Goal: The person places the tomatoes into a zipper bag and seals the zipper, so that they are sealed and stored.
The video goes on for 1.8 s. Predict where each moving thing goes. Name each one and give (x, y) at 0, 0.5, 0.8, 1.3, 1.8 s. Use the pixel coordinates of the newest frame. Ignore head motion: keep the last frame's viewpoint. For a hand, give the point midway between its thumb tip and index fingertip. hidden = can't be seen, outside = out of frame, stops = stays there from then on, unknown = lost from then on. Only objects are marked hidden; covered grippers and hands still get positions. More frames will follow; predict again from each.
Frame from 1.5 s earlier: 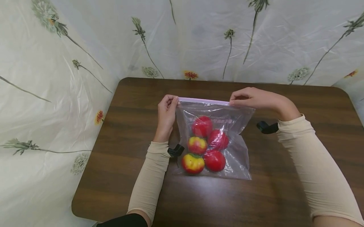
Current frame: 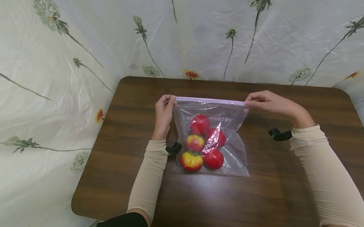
clear zipper bag of tomatoes: (211, 136) (212, 136) (214, 136) (216, 133) (217, 131)
left hand: (183, 98) (185, 100) (188, 103) (191, 103) (193, 104)

